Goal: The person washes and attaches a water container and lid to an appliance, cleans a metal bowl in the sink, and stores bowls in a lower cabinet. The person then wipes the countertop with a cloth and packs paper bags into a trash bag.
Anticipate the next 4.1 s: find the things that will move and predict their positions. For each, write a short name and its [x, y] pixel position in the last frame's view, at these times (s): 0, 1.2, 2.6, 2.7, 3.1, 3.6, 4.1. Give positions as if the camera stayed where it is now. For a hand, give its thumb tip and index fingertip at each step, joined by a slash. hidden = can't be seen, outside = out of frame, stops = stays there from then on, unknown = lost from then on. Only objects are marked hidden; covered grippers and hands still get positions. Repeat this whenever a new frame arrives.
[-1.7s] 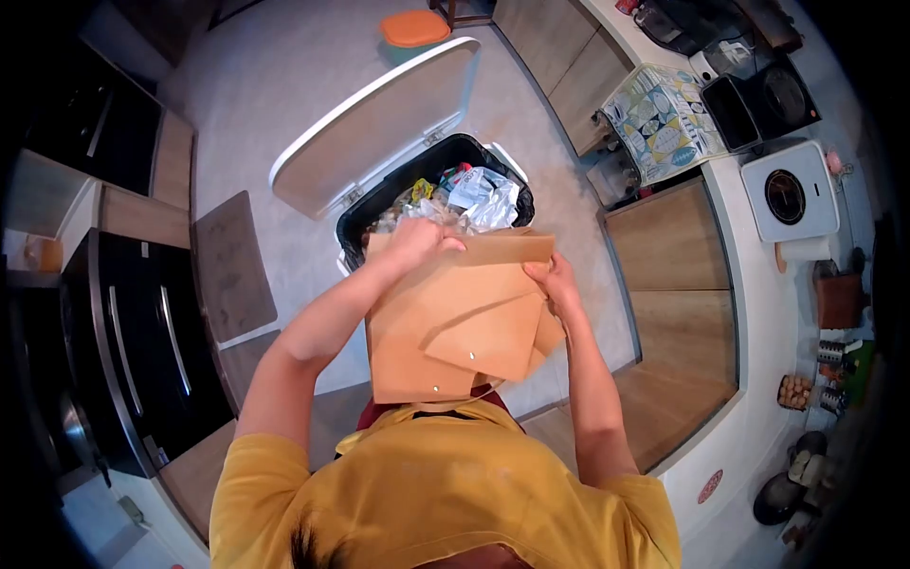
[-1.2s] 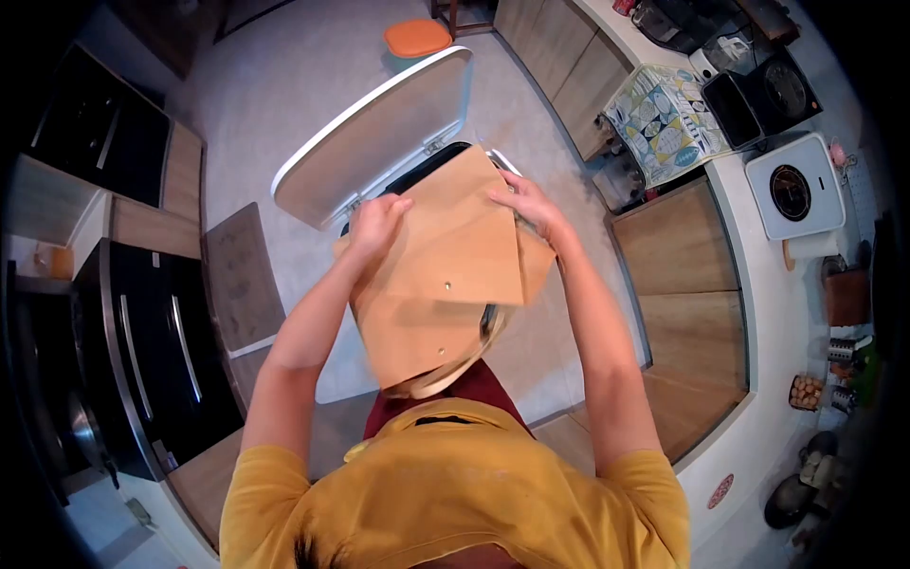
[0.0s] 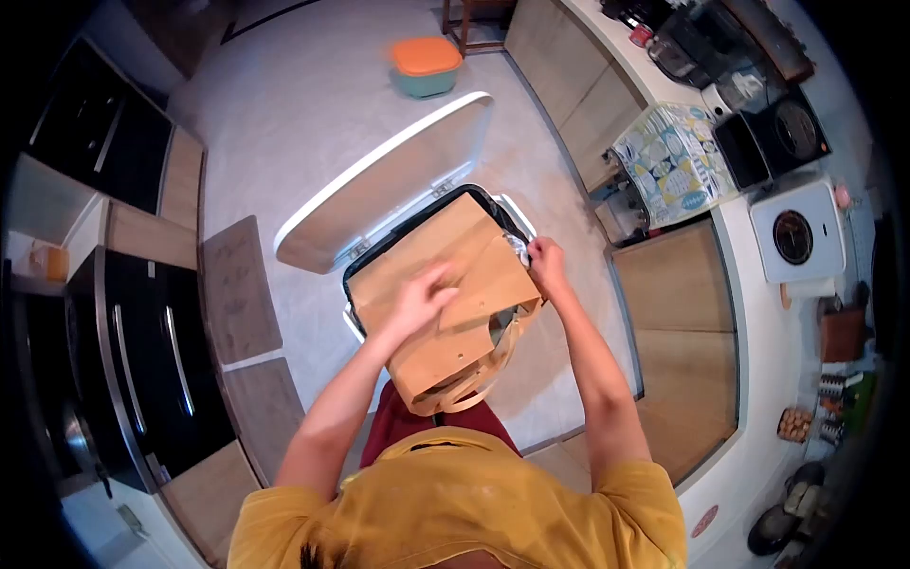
brown paper bag: [444, 302] [450, 295] [450, 295] [450, 295] [450, 295] [440, 306] [460, 324]
black trash bag: [434, 216] [435, 209] [368, 230] [369, 227] [396, 215] [512, 218] [584, 248]
left hand: [451, 289]/[449, 264] [368, 314]/[356, 318] [372, 325]/[359, 324] [370, 325]/[361, 325] [374, 311]/[353, 319] [365, 315]/[354, 330] [353, 340]/[350, 346]
right hand: [533, 247]/[532, 248] [526, 244]/[529, 244] [503, 224]/[510, 219] [505, 223]/[512, 221] [506, 240]/[518, 232] [506, 243]/[512, 238] [544, 244]/[551, 235]

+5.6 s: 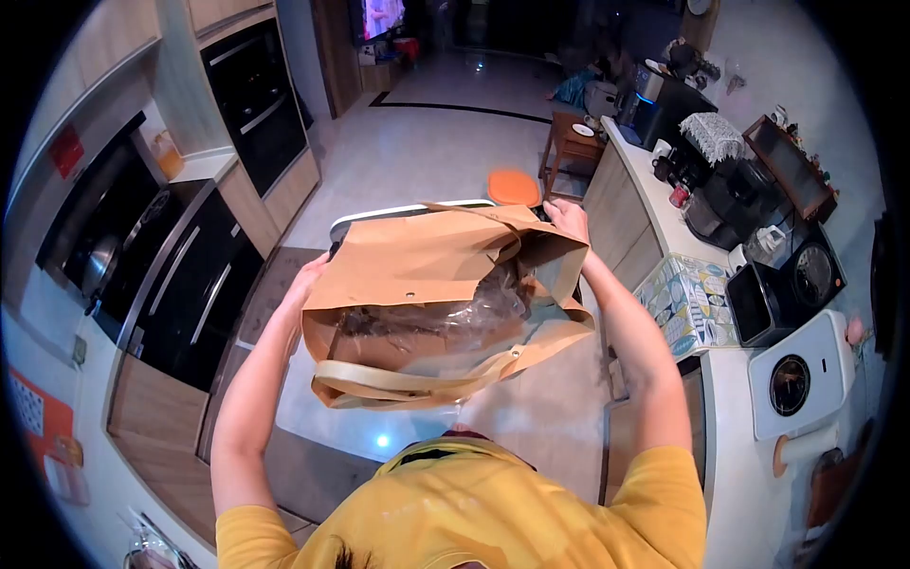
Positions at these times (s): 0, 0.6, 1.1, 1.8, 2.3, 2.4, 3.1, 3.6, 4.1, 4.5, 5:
brown paper bag: [441, 299] [449, 315] [412, 301] [382, 310] [413, 355] [412, 354] [385, 360] [390, 352] [409, 357] [366, 367] [330, 340]
black trash bag: [547, 225] [347, 238] [351, 228] [388, 227] [409, 291] [407, 295] [390, 304] [373, 303] [367, 354] [322, 380] [307, 379]
white lidded trash bin: [412, 213] [412, 213] [391, 389] [412, 224] [417, 309] [416, 308] [413, 322] [415, 334] [417, 339] [362, 355] [326, 383]
left hand: [341, 259]/[351, 254] [316, 242]/[326, 236] [313, 271]/[324, 266] [304, 278]/[314, 275] [352, 341]/[357, 326] [343, 348]/[348, 332] [354, 335]/[354, 341] [354, 351]/[357, 357] [371, 383]/[373, 380] [367, 415]/[368, 414] [350, 386]/[354, 383]
right hand: [545, 202]/[550, 204] [553, 255]/[545, 256] [527, 270]/[523, 252] [495, 277]/[499, 273] [478, 333]/[483, 336] [483, 328]/[485, 335] [415, 324]/[426, 323] [405, 319]/[412, 312] [386, 316]/[390, 311] [316, 336]/[316, 330] [279, 351]/[278, 347]

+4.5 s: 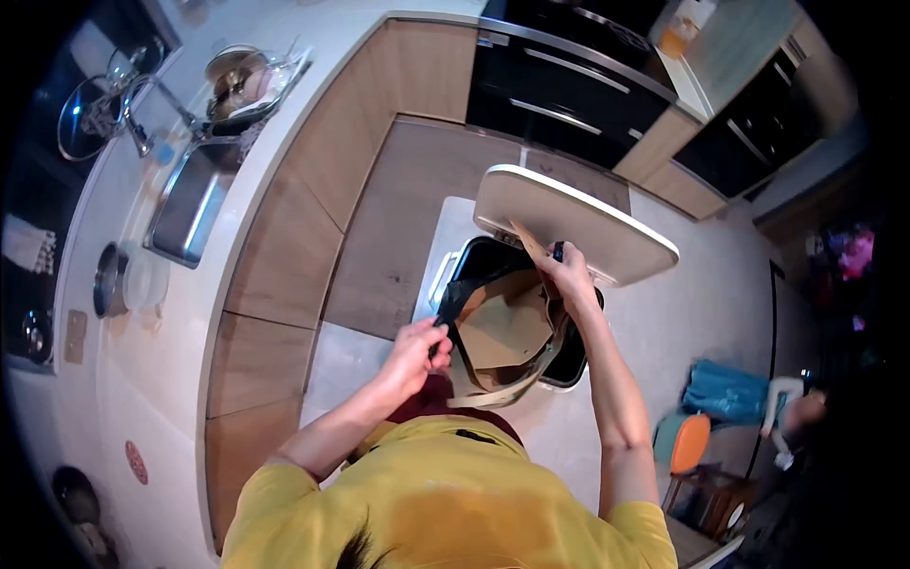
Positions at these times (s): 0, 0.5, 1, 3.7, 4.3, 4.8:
brown paper bag: [505, 327] [533, 279] [565, 276] [814, 245] [834, 310] [827, 284]
black trash bag: [486, 270] [487, 249] [524, 253] [731, 199] [798, 270] [785, 251]
white lidded trash bin: [523, 299] [501, 252] [496, 254] [452, 267] stops
left hand: [446, 327]/[447, 327] [482, 305]/[486, 308] [540, 272]/[521, 237] [603, 256]/[614, 262] [713, 289]/[714, 299] [710, 278]/[712, 285]
right hand: [539, 258]/[547, 256] [517, 211]/[522, 208] [537, 251]/[535, 244] unknown

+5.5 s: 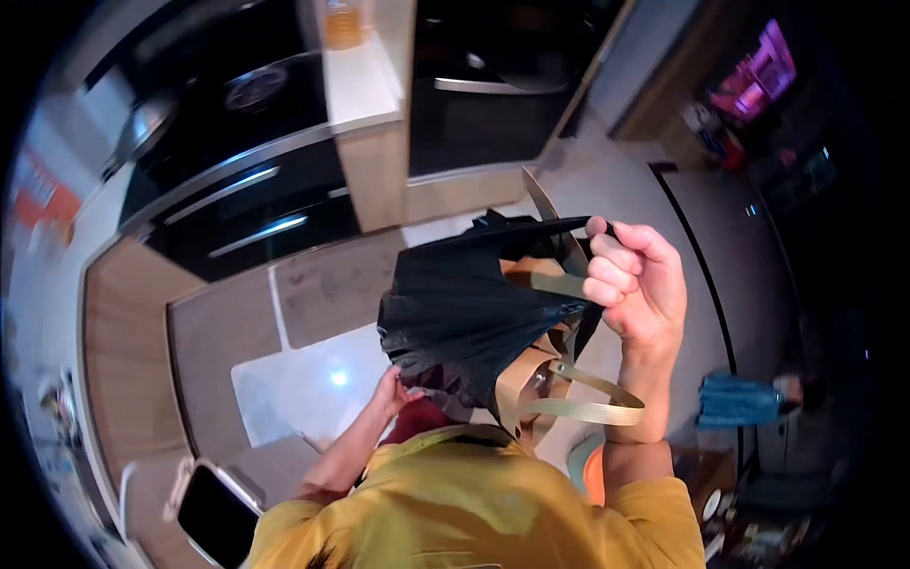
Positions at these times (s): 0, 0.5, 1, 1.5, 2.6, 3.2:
brown paper bag: [537, 363] [565, 267] [558, 236] [541, 220] [663, 333] [728, 343]
black trash bag: [466, 313] [541, 227] [549, 205] [558, 192] [682, 328] [737, 354]
left hand: [399, 365]/[412, 363] [388, 331]/[389, 337] [364, 274]/[366, 276] [451, 222]/[453, 223] [519, 213]/[516, 214] [694, 282]/[697, 283]
right hand: [613, 233]/[597, 232] [604, 208]/[607, 209] [597, 207]/[603, 214] [606, 213]/[607, 223] [688, 354]/[688, 354] [738, 383]/[739, 380]

